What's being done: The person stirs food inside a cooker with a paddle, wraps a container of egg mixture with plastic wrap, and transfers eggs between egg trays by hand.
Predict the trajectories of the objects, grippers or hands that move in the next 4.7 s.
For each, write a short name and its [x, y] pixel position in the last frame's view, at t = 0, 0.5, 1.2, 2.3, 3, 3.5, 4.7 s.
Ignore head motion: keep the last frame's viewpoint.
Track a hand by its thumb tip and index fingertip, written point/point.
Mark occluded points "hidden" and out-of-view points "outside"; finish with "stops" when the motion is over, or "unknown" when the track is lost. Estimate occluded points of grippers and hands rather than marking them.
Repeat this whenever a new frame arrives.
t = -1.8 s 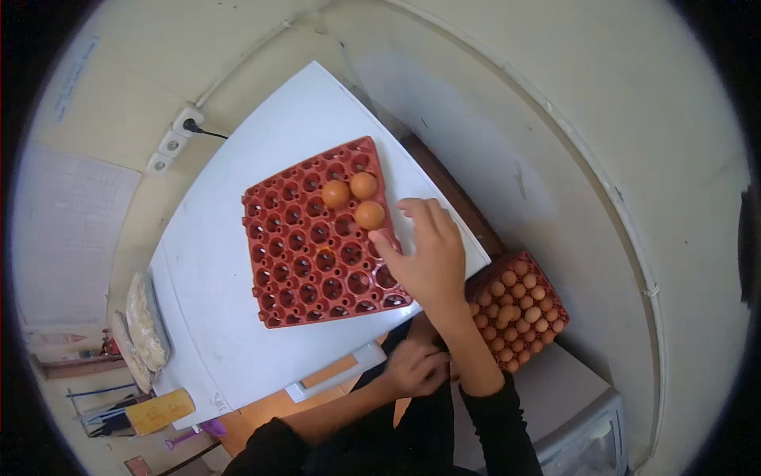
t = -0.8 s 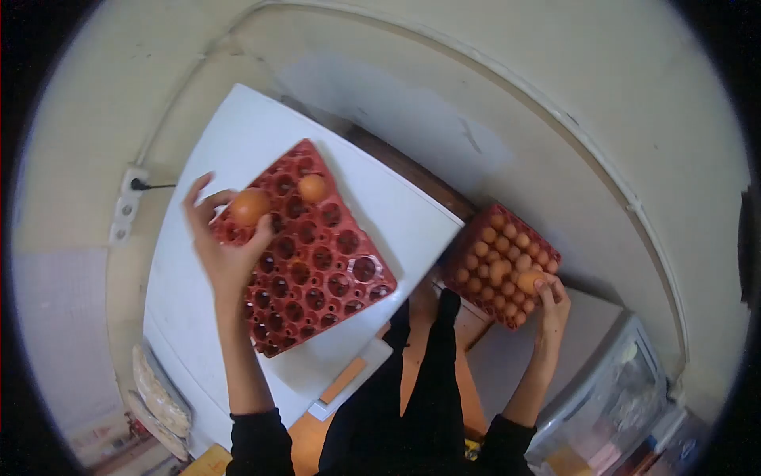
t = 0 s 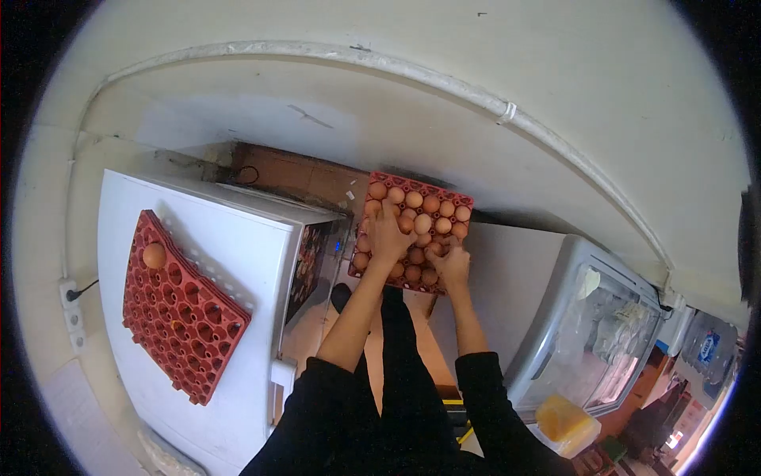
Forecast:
brown egg: [451, 243] [440, 214] [444, 228] stops
brown egg: [155, 256] [155, 256] [139, 265] hidden hidden hidden outside
left hand: [415, 232]/[390, 200] [406, 225]/[374, 203] [334, 357]/[313, 337] [263, 392]/[252, 387] [271, 419]/[274, 421] [373, 291]/[371, 283] [381, 208]/[382, 213]
right hand: [428, 251]/[446, 242] [416, 216]/[423, 210] [147, 263]/[146, 251] [458, 222]/[469, 217] [480, 284]/[478, 290] [487, 262]/[486, 257] [485, 231]/[471, 229]

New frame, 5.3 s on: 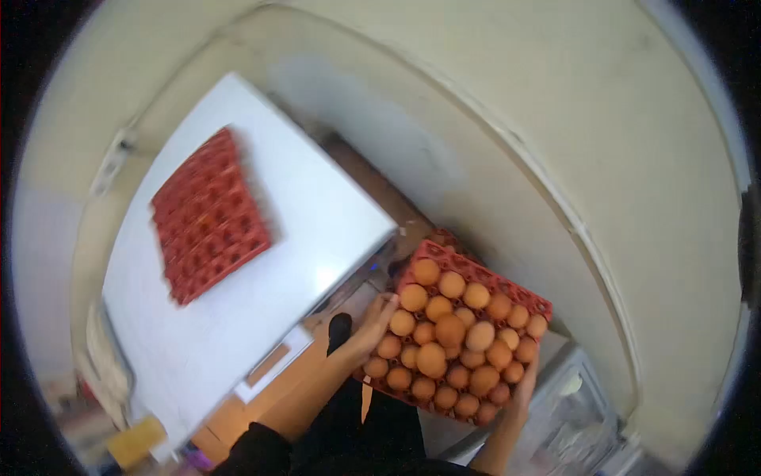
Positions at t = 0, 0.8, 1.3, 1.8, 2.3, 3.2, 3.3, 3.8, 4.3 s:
red tray of eggs: [457, 336] [185, 401] [166, 374] [138, 366] [133, 371] [139, 359] stops
brown egg: [499, 355] [499, 355] [499, 355] [499, 355] [499, 355] [499, 355] [499, 355] [107, 353] [87, 358]
brown egg: [432, 359] [432, 359] [432, 359] hidden hidden [163, 358] [169, 354] hidden hidden
brown egg: [483, 381] [483, 381] [483, 381] hidden hidden [140, 352] [144, 351] hidden hidden
dark brown egg: [449, 330] [449, 330] [449, 330] [449, 330] [449, 330] [449, 330] [449, 330] [97, 372] hidden
left hand: [391, 295]/[397, 298] [117, 406]/[138, 401] [128, 394]/[138, 387] [109, 396]/[122, 391] [110, 413]/[109, 405] [107, 401]/[94, 393] [109, 390]/[96, 384] [87, 370]/[95, 370] [96, 371]/[100, 367]
right hand: [539, 349]/[524, 336] [184, 361]/[203, 356] [142, 325]/[168, 324] [133, 344]/[149, 332] [359, 421]/[358, 418] [107, 379]/[96, 359] [109, 379]/[97, 357] [100, 345]/[106, 333] [79, 358]/[92, 352]

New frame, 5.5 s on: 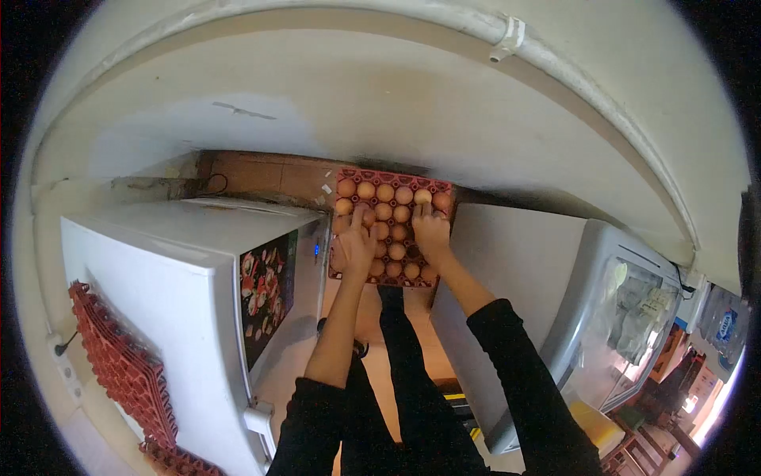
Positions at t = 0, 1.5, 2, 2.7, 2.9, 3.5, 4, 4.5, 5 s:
red tray of eggs: [391, 227] [391, 227] [391, 227] [391, 227] [391, 227] [391, 227] [391, 227] [378, 288] [381, 283]
left hand: [375, 226]/[365, 206] [363, 237]/[359, 223] [323, 461]/[316, 451] outside outside [319, 462]/[315, 460] [308, 337]/[303, 317] [301, 281]/[312, 277] [309, 281]/[316, 276]
right hand: [423, 220]/[424, 211] [420, 259]/[425, 248] [170, 469]/[184, 469] outside unknown

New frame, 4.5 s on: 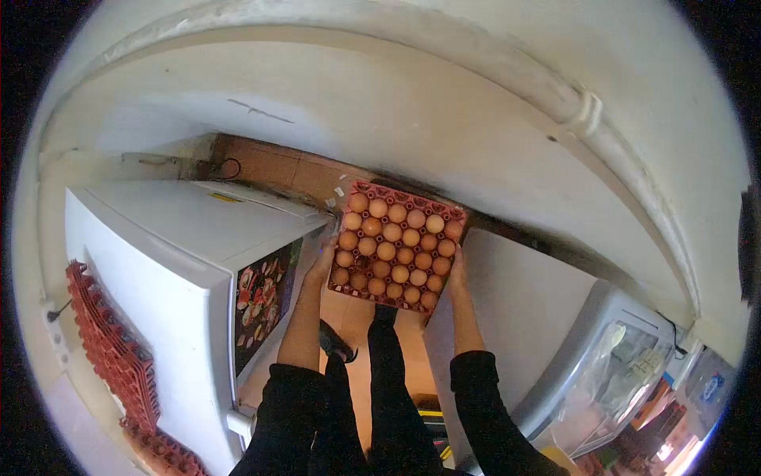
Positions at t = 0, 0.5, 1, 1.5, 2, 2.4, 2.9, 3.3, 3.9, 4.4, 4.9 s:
red tray of eggs: [396, 246] [402, 245] [410, 240] [412, 237] [408, 244] [399, 261] [314, 295] [304, 274] [155, 340] [185, 402] [187, 406]
left hand: [334, 228]/[340, 231] [336, 235]/[341, 234] [330, 245]/[334, 243] [335, 238]/[336, 243] [324, 252]/[327, 257] [293, 294]/[297, 290] [259, 351]/[262, 343] [249, 332]/[260, 325] [161, 421]/[163, 399] outside/[193, 472] outside
right hand: [459, 242]/[451, 239] [456, 244]/[454, 240] [462, 238]/[448, 235] [450, 242]/[434, 236] [449, 242]/[435, 237] [443, 243]/[426, 240] unknown

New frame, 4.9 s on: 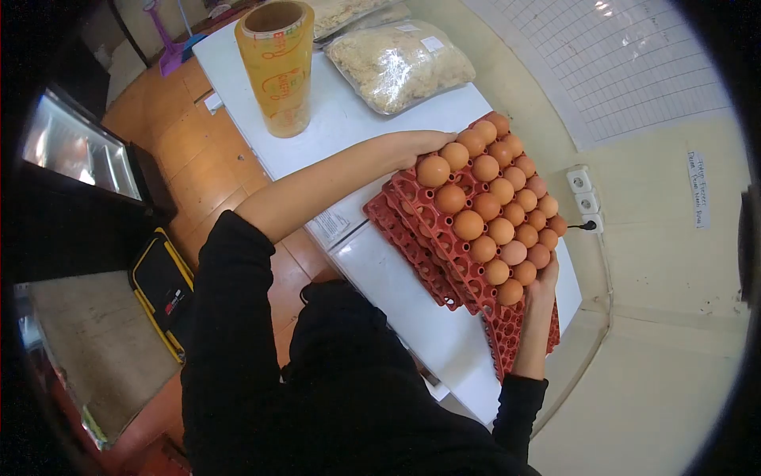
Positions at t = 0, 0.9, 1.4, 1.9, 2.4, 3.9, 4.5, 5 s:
stack of empty red egg trays: [514, 333] [514, 333] [514, 333] [524, 326] [524, 375] [409, 426] [417, 430] [402, 427]
red tray of eggs: [487, 212] [470, 205] [472, 187] stops
left hand: [465, 135]/[475, 153] [461, 142]/[462, 163] [511, 141]/[506, 137] [531, 292]/[522, 273] [542, 341]/[537, 338] [390, 417]/[384, 411] [415, 412]/[423, 402] [417, 386]/[407, 376]
right hand: [551, 242]/[537, 229] [544, 241]/[523, 232] [559, 346]/[554, 348] [544, 360]/[539, 367] [531, 420]/[528, 419] [430, 446]/[433, 445] [412, 453]/[416, 457] [397, 445]/[390, 449]

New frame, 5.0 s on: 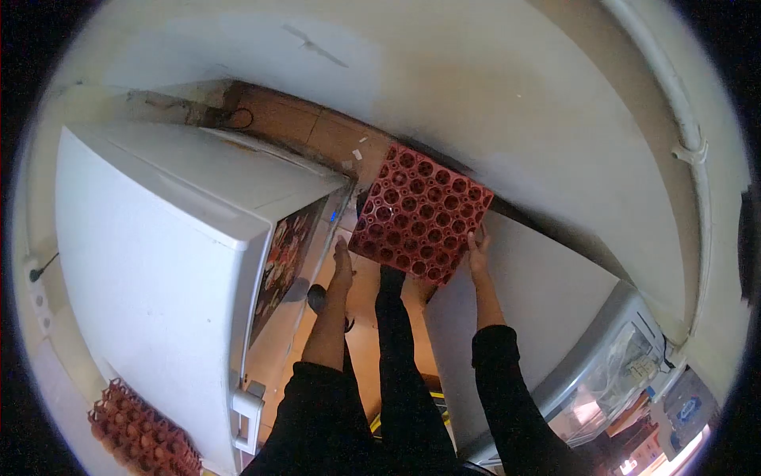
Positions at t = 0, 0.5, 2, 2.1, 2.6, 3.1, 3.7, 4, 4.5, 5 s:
red tray of eggs: [128, 434] [128, 434] [128, 434] [143, 449] [145, 447] [148, 441] [138, 453] stops
left hand: [339, 238]/[338, 241] [318, 375]/[309, 358] [157, 472]/[159, 460] [155, 472]/[156, 461] [152, 474]/[152, 462] [152, 470]/[152, 457] [147, 475]/[154, 461] outside/[156, 468] outside outside/[167, 472]
right hand: [470, 230]/[485, 222] [429, 335]/[439, 321] [106, 435]/[116, 419] [109, 444]/[118, 431] [105, 440]/[117, 431] [107, 446]/[116, 437] stops

